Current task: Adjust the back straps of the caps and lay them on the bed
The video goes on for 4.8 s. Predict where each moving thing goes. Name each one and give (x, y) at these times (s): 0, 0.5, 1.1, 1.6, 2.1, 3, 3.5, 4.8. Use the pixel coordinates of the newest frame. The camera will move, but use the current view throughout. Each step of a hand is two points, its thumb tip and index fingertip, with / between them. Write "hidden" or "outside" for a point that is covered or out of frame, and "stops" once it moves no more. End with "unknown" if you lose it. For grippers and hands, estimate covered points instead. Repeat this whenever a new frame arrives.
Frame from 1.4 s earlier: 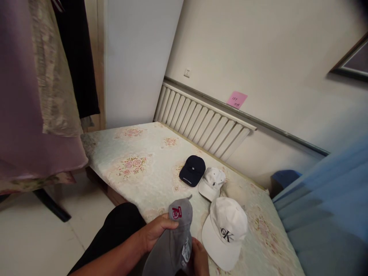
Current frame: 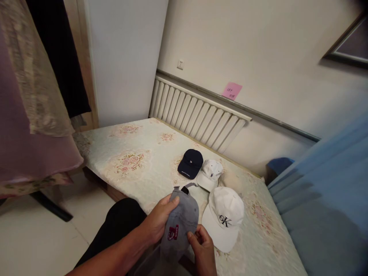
gray baseball cap: (179, 226) (176, 248) (176, 264) (169, 266) (167, 247) (155, 165) stops
white cap with CK logo: (224, 217) (224, 217) (224, 217) (224, 217) (224, 217) (224, 217) hidden (201, 217)
left hand: (181, 199)/(186, 196) (191, 218)/(194, 222) (190, 232)/(191, 242) (189, 234)/(190, 242) (167, 244)/(174, 238) (148, 164)/(147, 165) (156, 180)/(157, 178) (189, 199)/(186, 197)
right hand: (188, 232)/(189, 235) (202, 222)/(195, 220) (207, 213)/(201, 217) (193, 223)/(188, 234) (187, 214)/(188, 220) (220, 182)/(222, 182) unknown

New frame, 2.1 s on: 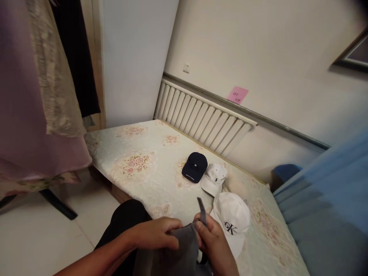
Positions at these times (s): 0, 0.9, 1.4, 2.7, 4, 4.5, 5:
gray baseball cap: (175, 253) (160, 165) (155, 159) stops
white cap with CK logo: (232, 220) (232, 220) hidden (207, 223) (200, 250) (196, 244) (177, 193)
left hand: (175, 250)/(182, 243) (153, 166)/(152, 166) (161, 182)/(162, 181) (196, 204)/(193, 201) (209, 216)/(206, 218) (204, 200)/(199, 202) (172, 157)/(172, 158)
right hand: (195, 219)/(195, 226) (226, 187)/(228, 188) unknown

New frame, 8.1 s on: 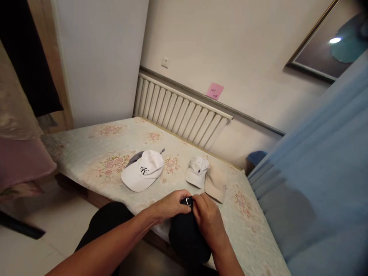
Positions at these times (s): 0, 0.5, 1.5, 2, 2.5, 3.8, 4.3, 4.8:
navy baseball cap: (187, 234) (185, 235) (184, 232) (181, 226) (172, 169) (145, 167) stops
white cap with small dark emblem: (197, 171) (197, 171) (197, 171) (197, 171) (197, 171) hidden (184, 179) (182, 206)
left hand: (189, 211)/(193, 204) (194, 202)/(189, 204) (187, 198)/(185, 199) (181, 185)/(183, 181) (160, 133)/(164, 137) (151, 177)/(153, 167) (167, 167)/(176, 174) (182, 180)/(185, 180)
right hand: (195, 203)/(190, 201) (200, 198)/(199, 197) (200, 206)/(200, 213) unknown

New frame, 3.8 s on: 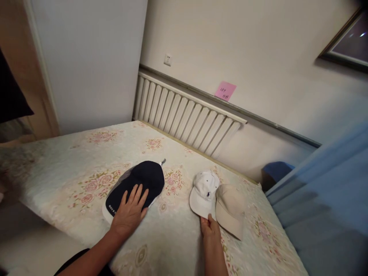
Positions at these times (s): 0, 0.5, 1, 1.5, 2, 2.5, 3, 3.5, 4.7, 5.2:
white cap with small dark emblem: hidden (193, 231) outside hidden hidden hidden hidden outside (142, 175) (142, 177)
left hand: (145, 206)/(149, 190) (166, 202)/(179, 210) (192, 265)/(198, 255) outside outside outside outside unknown

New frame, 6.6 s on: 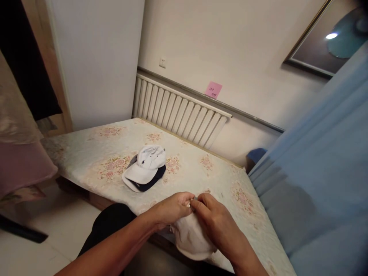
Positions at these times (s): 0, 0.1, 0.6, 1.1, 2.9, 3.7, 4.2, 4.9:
beige baseball cap: (193, 236) (191, 240) (186, 248) (185, 255) (158, 192) (148, 159) stops
left hand: (197, 215)/(203, 207) (197, 216)/(202, 210) (190, 221)/(195, 215) (191, 227)/(196, 219) (156, 153)/(159, 154) (153, 162)/(151, 152) (149, 182)/(151, 171) (178, 182)/(176, 196)
right hand: (197, 211)/(189, 207) (197, 213)/(190, 210) (200, 212)/(196, 212) (200, 215)/(196, 215) (172, 196)/(167, 189) (154, 169)/(154, 172) (161, 201)/(162, 205) (212, 203)/(205, 217)

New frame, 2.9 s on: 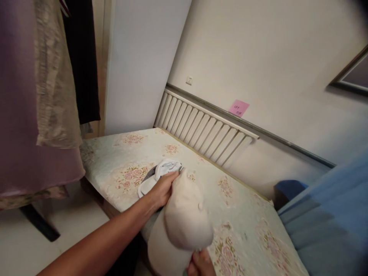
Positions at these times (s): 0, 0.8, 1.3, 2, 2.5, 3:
beige baseball cap: (181, 226) (167, 174) stops
left hand: (181, 174)/(183, 174) (171, 177)/(170, 166) (165, 200)/(168, 188) (199, 211)/(195, 228) (192, 211)/(185, 226) (193, 213)/(184, 226)
right hand: (194, 233)/(188, 220) (171, 186)/(170, 189) (176, 228)/(176, 233) (243, 253)/(232, 272) unknown

